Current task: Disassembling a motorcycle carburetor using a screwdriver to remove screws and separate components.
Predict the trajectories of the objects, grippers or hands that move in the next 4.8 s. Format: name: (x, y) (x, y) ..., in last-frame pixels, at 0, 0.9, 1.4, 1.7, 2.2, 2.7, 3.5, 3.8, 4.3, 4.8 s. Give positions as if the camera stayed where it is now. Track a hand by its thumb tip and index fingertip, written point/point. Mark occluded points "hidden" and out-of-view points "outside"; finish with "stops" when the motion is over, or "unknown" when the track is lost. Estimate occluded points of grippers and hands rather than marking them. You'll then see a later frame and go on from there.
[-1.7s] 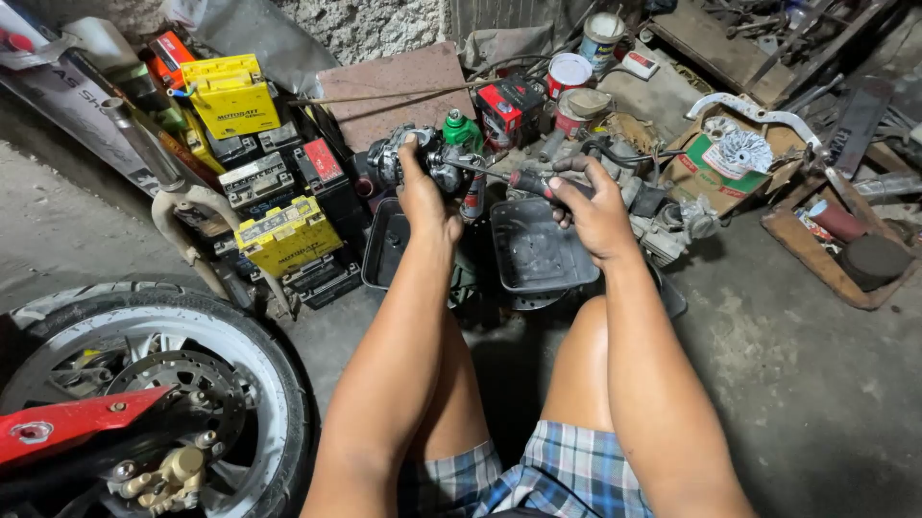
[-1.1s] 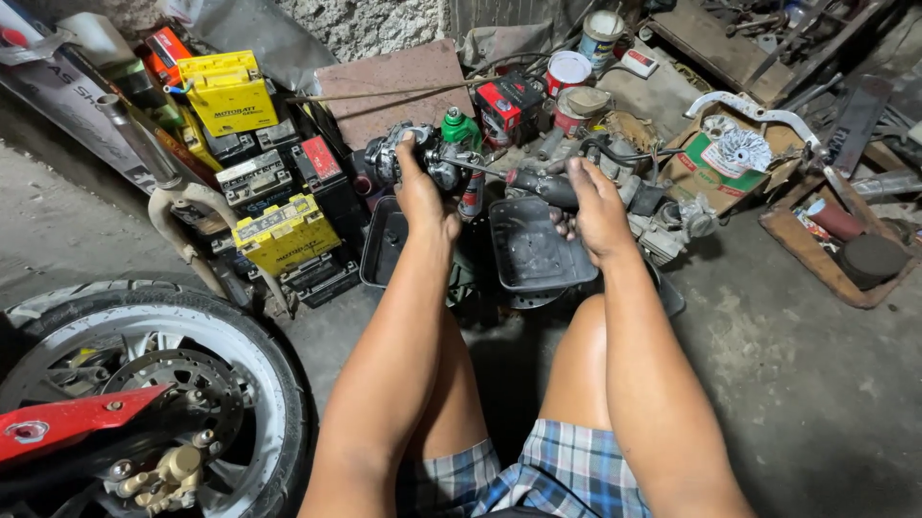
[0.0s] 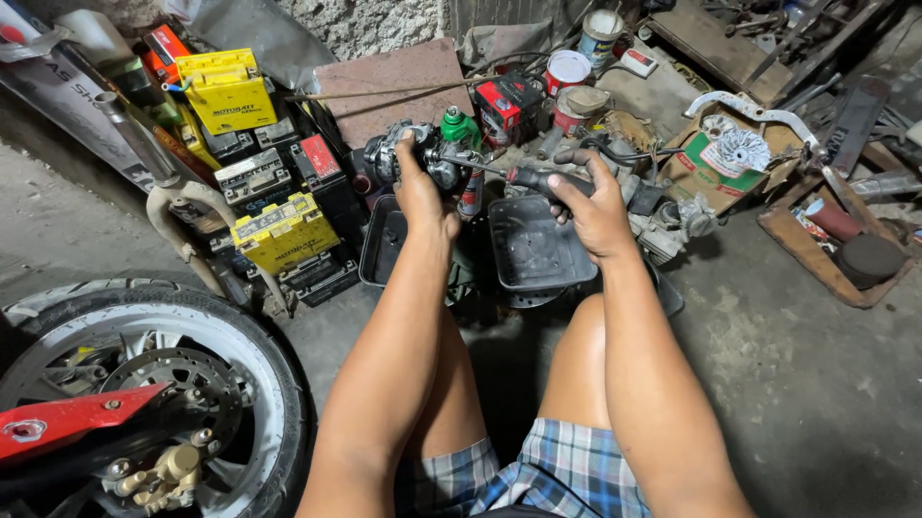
left hand: (411, 124)/(418, 161) (411, 125)/(418, 162) (366, 153)/(401, 154) (362, 164)/(398, 166) (375, 128)/(405, 134) (423, 109)/(409, 147) (406, 104)/(407, 142) (361, 137)/(393, 131) (350, 153)/(386, 140) (361, 126)/(399, 119)

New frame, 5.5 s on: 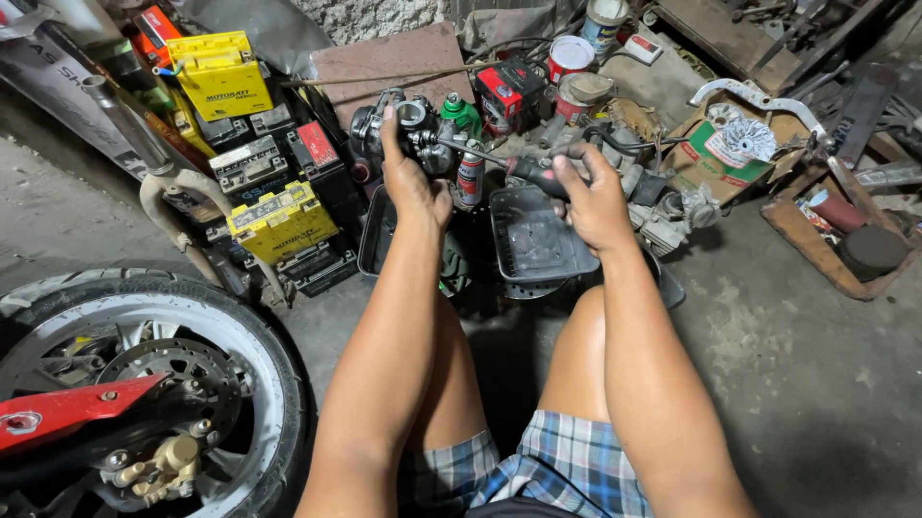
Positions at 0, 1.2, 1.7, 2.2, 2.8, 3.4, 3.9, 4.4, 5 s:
motorcycle carburetor: (403, 132) (423, 132) (429, 132) (432, 132) (447, 131) (508, 116) (551, 120) (572, 111) (568, 117)
screwdriver with black and red handle: (519, 165) (530, 165) (543, 156) (551, 148) (585, 144) (567, 145) (604, 143) (617, 143) (613, 146)
left hand: (390, 94)/(409, 110) (419, 101)/(437, 115) (422, 106)/(436, 101) (425, 106)/(441, 100) (446, 109)/(462, 113) (520, 119)/(501, 110) (521, 135)/(526, 102) (455, 161)/(439, 154) (472, 227)/(472, 228)
right hand: (559, 159)/(555, 157) (546, 185)/(544, 173) (558, 175)/(558, 164) (564, 167)/(564, 159) (553, 160)/(560, 156) (526, 167)/(545, 157) (558, 151)/(569, 154) (573, 148)/(585, 154) (572, 149)/(581, 158)

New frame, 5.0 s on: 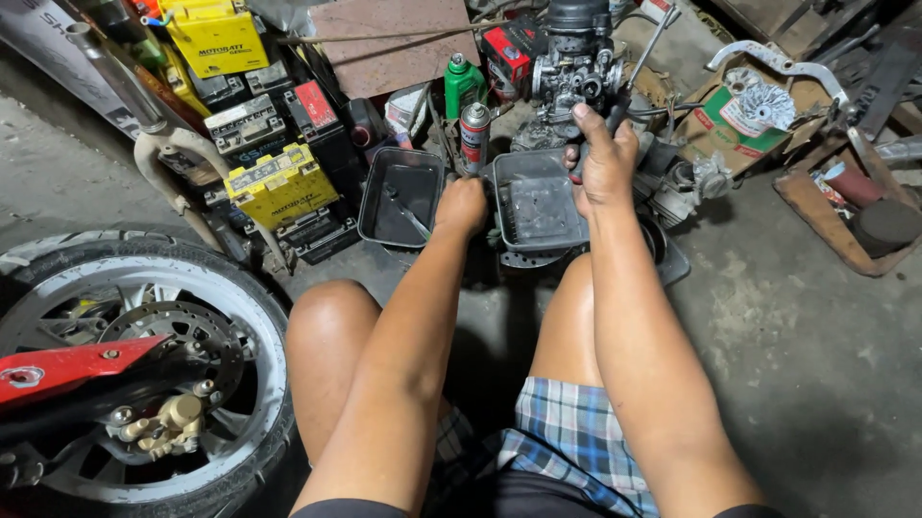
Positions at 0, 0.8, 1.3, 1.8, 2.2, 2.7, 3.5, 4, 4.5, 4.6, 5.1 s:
left hand: (474, 192)/(475, 194) (484, 190)/(483, 190) (478, 190)/(479, 196) (473, 190)/(475, 199) (480, 182)/(475, 167) (487, 188)/(492, 180) (490, 190)/(492, 189) (490, 195)/(495, 197) (490, 195)/(492, 193) stops

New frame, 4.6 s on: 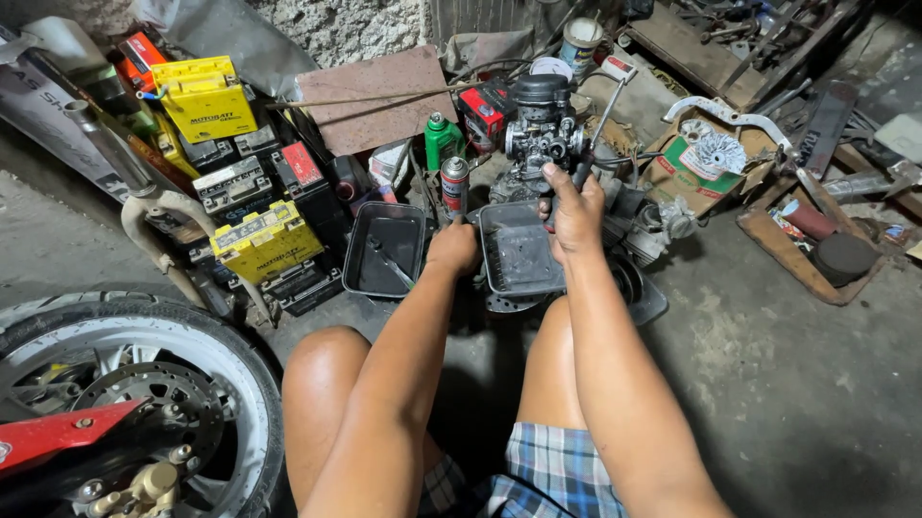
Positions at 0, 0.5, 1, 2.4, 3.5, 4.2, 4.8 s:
left hand: (472, 241)/(473, 239) (471, 242)/(468, 241) (476, 246)/(470, 240) (469, 233)/(470, 227) (467, 246)/(463, 243) (463, 242)/(462, 244) (463, 264)/(464, 252)

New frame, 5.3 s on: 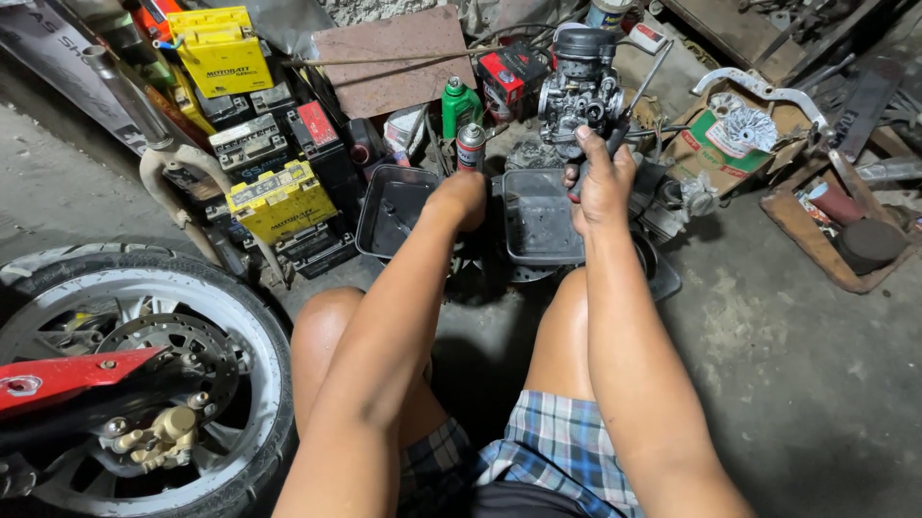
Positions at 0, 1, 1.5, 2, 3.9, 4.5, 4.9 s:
motorcycle carburetor: (581, 89) (628, 87) (640, 83) (648, 84) (625, 87) (614, 88) (617, 86)
screwdriver with black and red handle: (622, 124) (668, 124) (678, 122) (684, 123) (658, 125) stops
dark green rag: (464, 248) (556, 164) (557, 191) (556, 187) (507, 119) (478, 239) hidden
left hand: (476, 210)/(473, 201) (569, 148)/(563, 135) (583, 172)/(572, 162) (589, 138)/(589, 124) (486, 9)/(487, 13) (482, 183)/(477, 174) (487, 211)/(480, 193)
right hand: (583, 125)/(591, 137) (627, 122)/(631, 136) (637, 119)/(642, 134) (644, 114)/(645, 132) (621, 123)/(628, 135) (613, 124)/(620, 135) (614, 119)/(616, 135)

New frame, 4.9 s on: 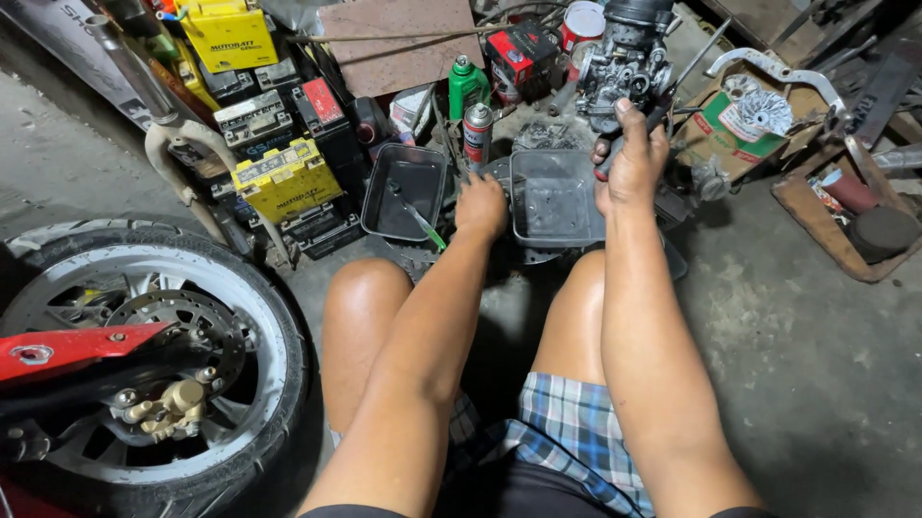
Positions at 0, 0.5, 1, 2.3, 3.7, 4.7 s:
motorcycle carburetor: (627, 63) (627, 64) (630, 68) (627, 66) (627, 70) (578, 67)
screwdriver with black and red handle: (663, 105) (665, 105) (666, 107) (665, 105) (665, 110) (622, 105)
left hand: (491, 194)/(484, 176) (494, 194)/(482, 174) (505, 202)/(489, 177) (490, 177)/(488, 167) (500, 139)/(491, 134) (501, 52)/(508, 45)
right hand: (623, 98)/(625, 115) (626, 99)/(628, 115) (627, 100)/(631, 116) (626, 101)/(629, 116) (624, 104)/(627, 116) (578, 110)/(591, 111)

